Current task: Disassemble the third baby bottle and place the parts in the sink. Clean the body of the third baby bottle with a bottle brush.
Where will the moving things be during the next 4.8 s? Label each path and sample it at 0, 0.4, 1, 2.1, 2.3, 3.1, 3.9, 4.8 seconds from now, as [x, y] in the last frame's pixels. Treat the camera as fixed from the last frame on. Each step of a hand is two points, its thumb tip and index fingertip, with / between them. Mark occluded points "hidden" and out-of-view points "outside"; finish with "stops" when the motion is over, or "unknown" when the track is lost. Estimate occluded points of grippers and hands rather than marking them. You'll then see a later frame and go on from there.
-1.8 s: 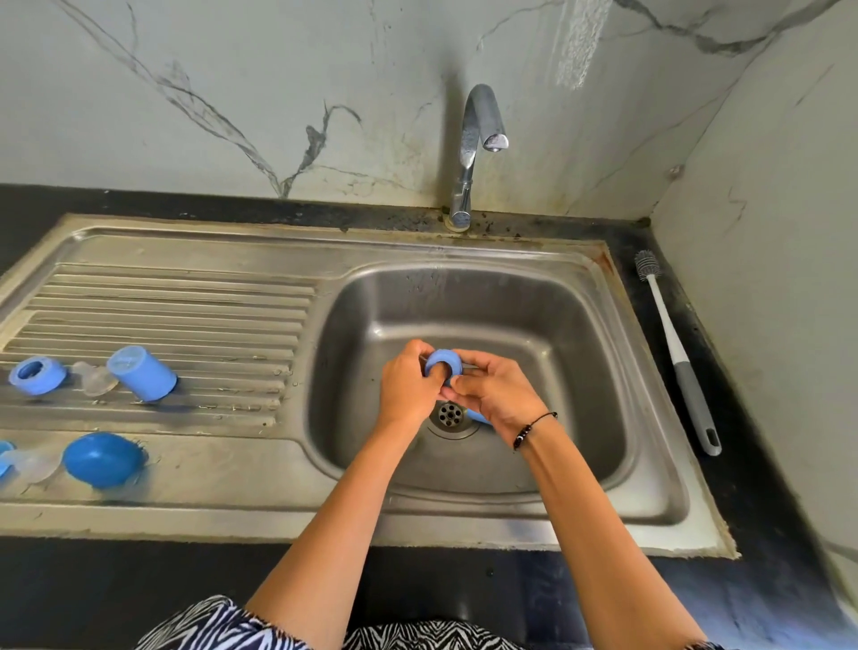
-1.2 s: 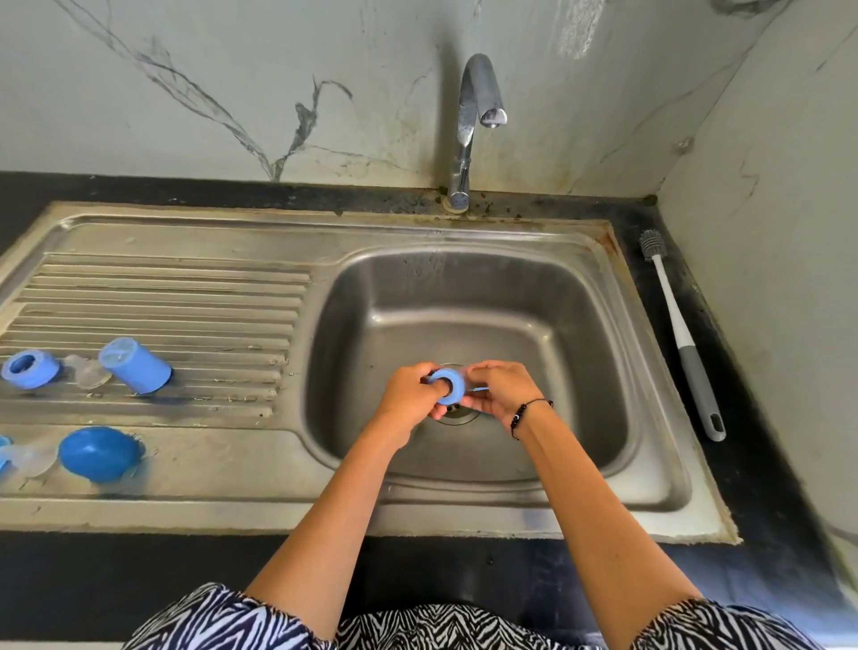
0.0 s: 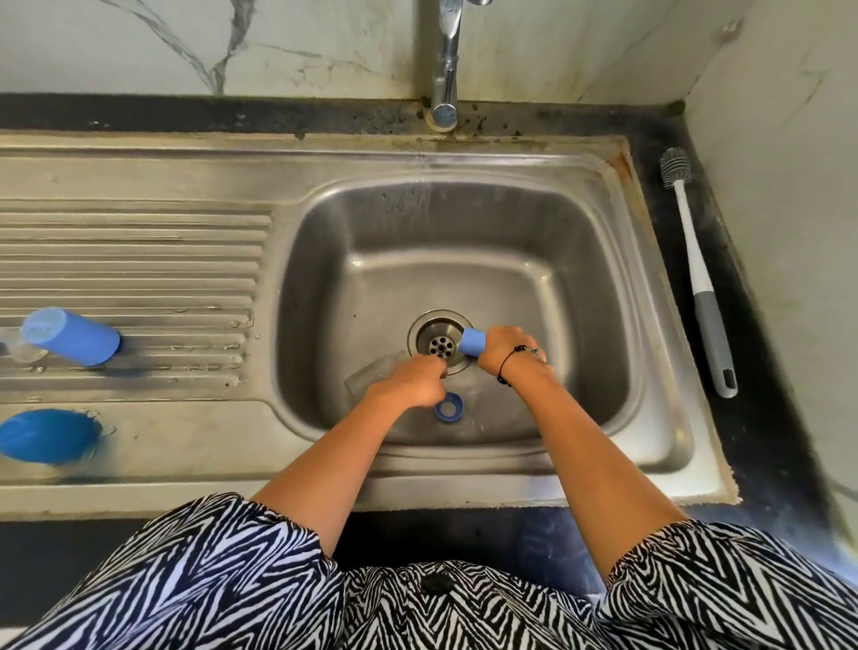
clear baby bottle body: [374, 377] [388, 377] [513, 314] [322, 214] [297, 205] [308, 201] [309, 208] [314, 274]
grey and white bottle brush: [700, 275] [700, 275] [696, 268] [495, 299] [480, 307] [428, 289] [431, 295] [461, 319]
left hand: [433, 387]/[439, 375] [388, 388]/[375, 360] [522, 311]/[511, 295] [287, 196]/[293, 204] [269, 179]/[269, 182] [292, 145]/[304, 173] [303, 197]/[305, 189] [298, 242]/[307, 243]
right hand: [493, 354]/[492, 346] [513, 352]/[520, 348] [695, 300]/[709, 277] [497, 308]/[488, 316] [486, 316]/[471, 324] [418, 285]/[430, 301] [417, 291]/[435, 321] [436, 319]/[451, 316]

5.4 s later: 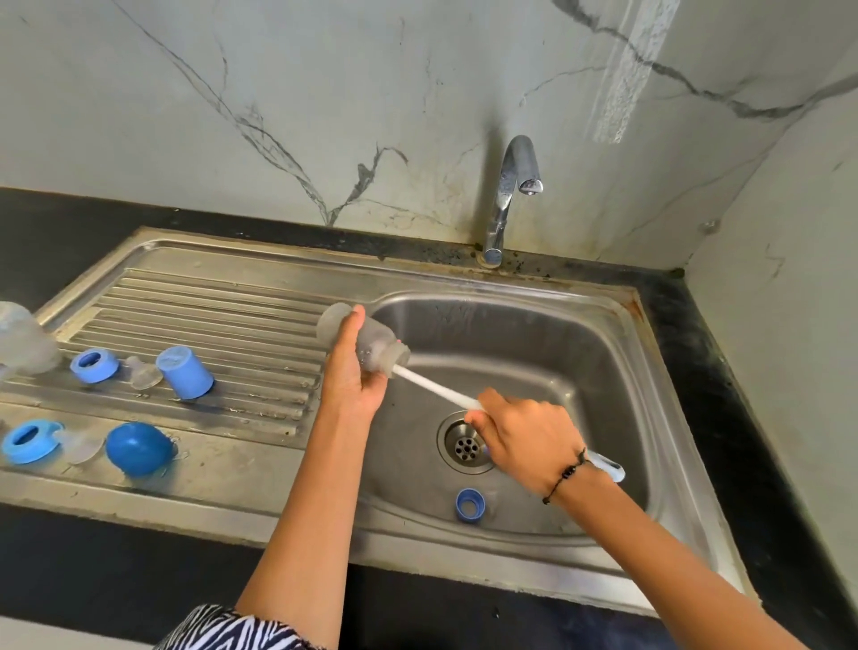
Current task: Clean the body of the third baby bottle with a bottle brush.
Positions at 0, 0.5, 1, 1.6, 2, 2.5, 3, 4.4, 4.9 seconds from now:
clear baby bottle body: [365, 339] [387, 318] [375, 320] [363, 309] [379, 297] [374, 295] [378, 313] [360, 306] [346, 309]
grey and white bottle brush: [488, 410] [501, 394] [472, 420] [476, 399] [480, 390] [491, 379] [501, 378] [492, 383] [500, 394]
left hand: [365, 308]/[370, 319] [362, 296]/[378, 295] [371, 279]/[385, 290] [351, 280]/[368, 286] [359, 270]/[373, 275] [366, 268]/[372, 265] [390, 284]/[396, 295] [383, 294]/[368, 299] [383, 302]/[380, 308]
right hand: [467, 404]/[482, 400] [482, 374]/[507, 395] [464, 407]/[478, 445] [460, 391]/[476, 413] [464, 379]/[489, 405] [473, 369]/[492, 384] [481, 370]/[501, 381] [468, 374]/[488, 381] [474, 382]/[495, 390]

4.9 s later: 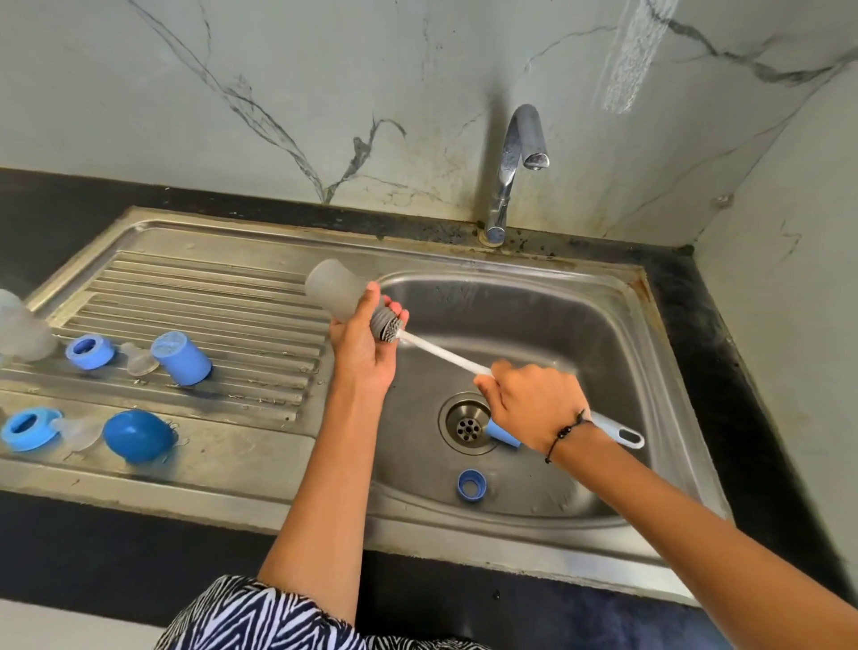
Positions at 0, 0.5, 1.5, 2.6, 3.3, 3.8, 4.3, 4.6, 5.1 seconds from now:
clear baby bottle body: [343, 293] [327, 294] [352, 289] [350, 303] [374, 297] [360, 318] [346, 324] [349, 314] [368, 297]
grey and white bottle brush: [503, 379] [489, 389] [509, 394] [490, 386] [476, 361] [460, 385] [454, 397] [454, 393] [464, 375]
left hand: [381, 285]/[379, 291] [364, 288]/[365, 295] [389, 291]/[400, 302] [384, 298]/[353, 288] [412, 299]/[381, 280] [385, 297]/[373, 305] [369, 291]/[370, 310] [380, 298]/[375, 301] [388, 288]/[382, 283]
right hand: [476, 367]/[497, 375] [462, 377]/[480, 402] [481, 377]/[504, 404] [485, 390]/[473, 332] [465, 358]/[451, 303] [462, 391]/[447, 329] [470, 415]/[448, 342] [455, 408]/[446, 345] [466, 399]/[467, 335]

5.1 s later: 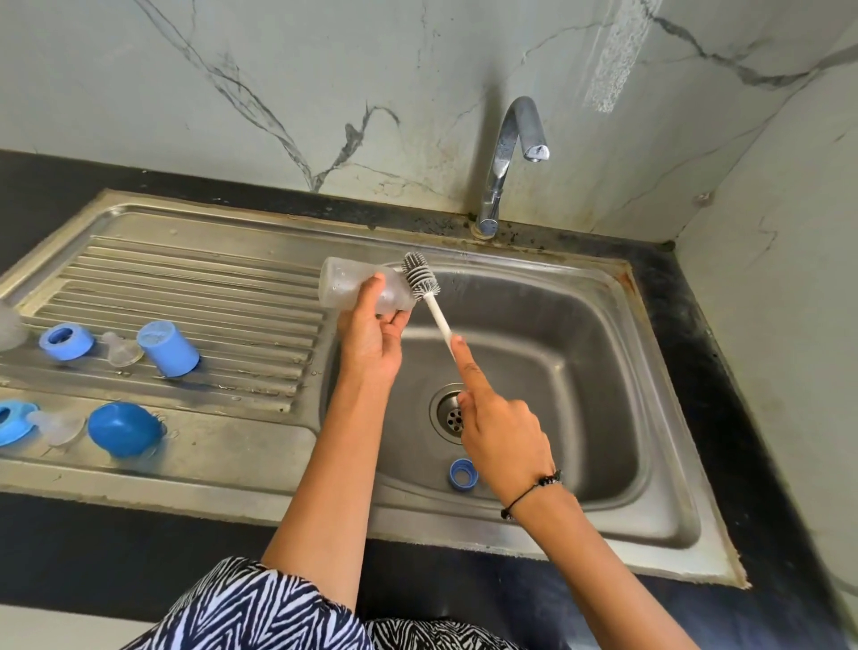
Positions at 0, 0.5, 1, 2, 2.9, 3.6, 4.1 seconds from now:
clear baby bottle body: [366, 287] [375, 296] [360, 297] [362, 307] [378, 294] [372, 312] [381, 311]
grey and white bottle brush: [465, 365] [460, 358] [455, 381] [451, 365] [470, 369] [453, 382] [471, 386]
left hand: [386, 277]/[380, 272] [397, 281]/[386, 283] [385, 280]/[383, 293] [371, 275]/[387, 300] [381, 279]/[377, 284] [348, 287]/[368, 305] [358, 287]/[387, 311]
right hand: [468, 388]/[469, 325] [458, 377]/[455, 316] [464, 405]/[458, 335] [468, 391]/[451, 315] [477, 399]/[481, 333] [470, 410]/[461, 338] [490, 453]/[460, 363]

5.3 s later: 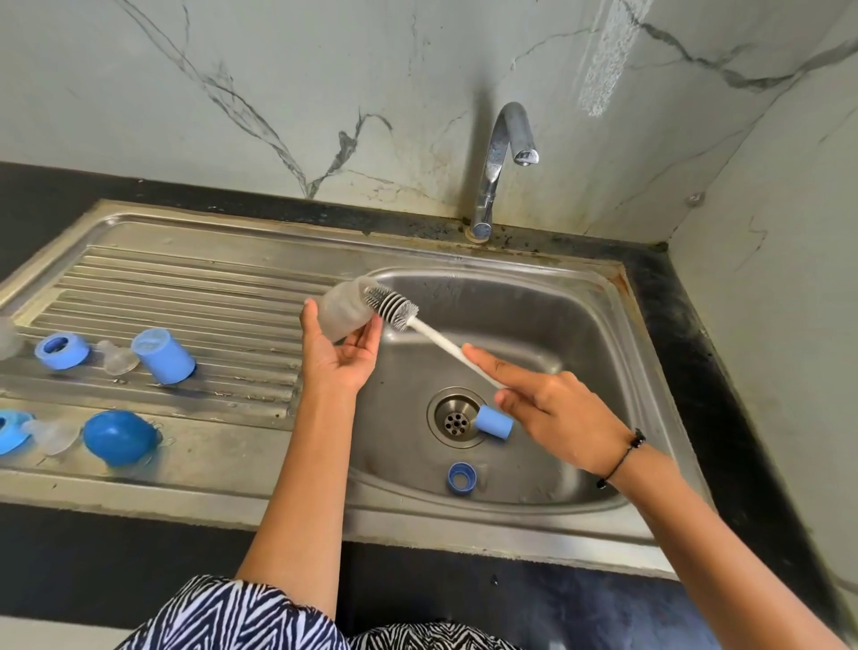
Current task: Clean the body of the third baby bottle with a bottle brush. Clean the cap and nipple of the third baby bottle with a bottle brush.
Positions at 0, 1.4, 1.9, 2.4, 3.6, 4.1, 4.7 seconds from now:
clear baby bottle body: [346, 308] [387, 313] [369, 316] [381, 305] [421, 415] [408, 411] [411, 415]
blue bottle screw ring: [461, 478] [461, 478] [461, 478] [461, 478] [461, 478] [461, 478] [458, 429]
grey and white bottle brush: [493, 379] [485, 391] [482, 399] [483, 405] [524, 411] [532, 412] [547, 431]
left hand: [320, 287]/[353, 303] [388, 279]/[398, 291] [384, 292]/[390, 303] [397, 298]/[392, 298] [424, 393]/[427, 407] [394, 378]/[417, 408] [471, 463]/[464, 433]
right hand: [496, 382]/[468, 339] [469, 389]/[438, 332] [465, 391]/[429, 344] [464, 399]/[436, 357] [516, 409]/[497, 384] [519, 408]/[502, 383] [533, 424]/[517, 395]

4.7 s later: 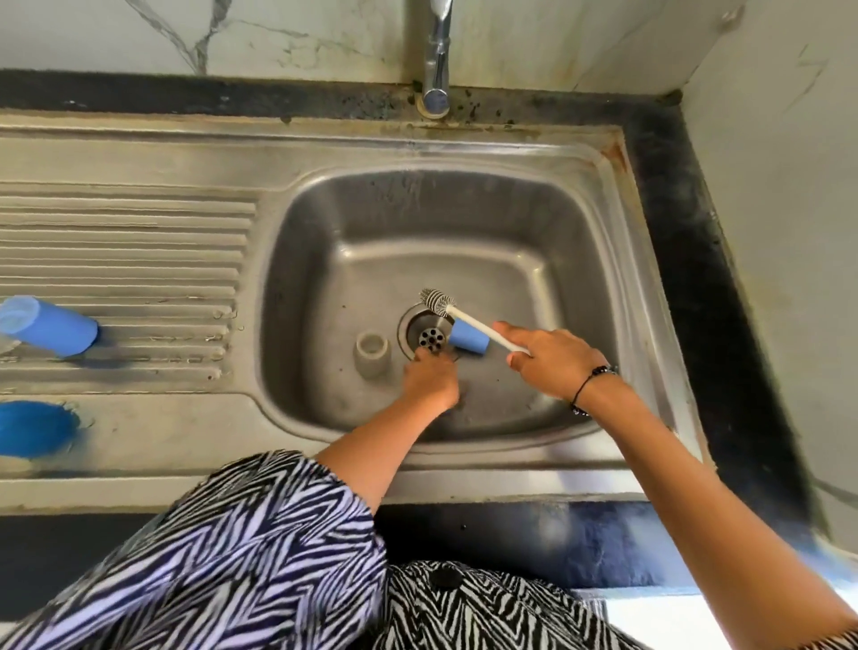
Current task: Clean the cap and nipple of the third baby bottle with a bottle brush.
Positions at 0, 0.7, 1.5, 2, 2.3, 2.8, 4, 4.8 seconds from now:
blue bottle screw ring: [427, 356] [413, 291] [390, 260] [387, 240] [380, 248] [359, 228] [353, 214] [337, 219]
grey and white bottle brush: [524, 354] [527, 347] [495, 379] [485, 336] [472, 362] [475, 342] [483, 335] [483, 329]
left hand: [445, 387]/[438, 354] [413, 269]/[418, 283] [384, 252]/[404, 256] [385, 216]/[392, 234] [389, 210]/[390, 225] [356, 199]/[391, 209] [341, 192]/[377, 192] [333, 183]/[354, 189]
right hand: [508, 348]/[490, 315] [514, 343]/[490, 291] [469, 358]/[442, 319] [475, 338]/[447, 277] [451, 355]/[427, 299] [454, 341]/[425, 287] [460, 330]/[428, 271] [462, 328]/[425, 278]

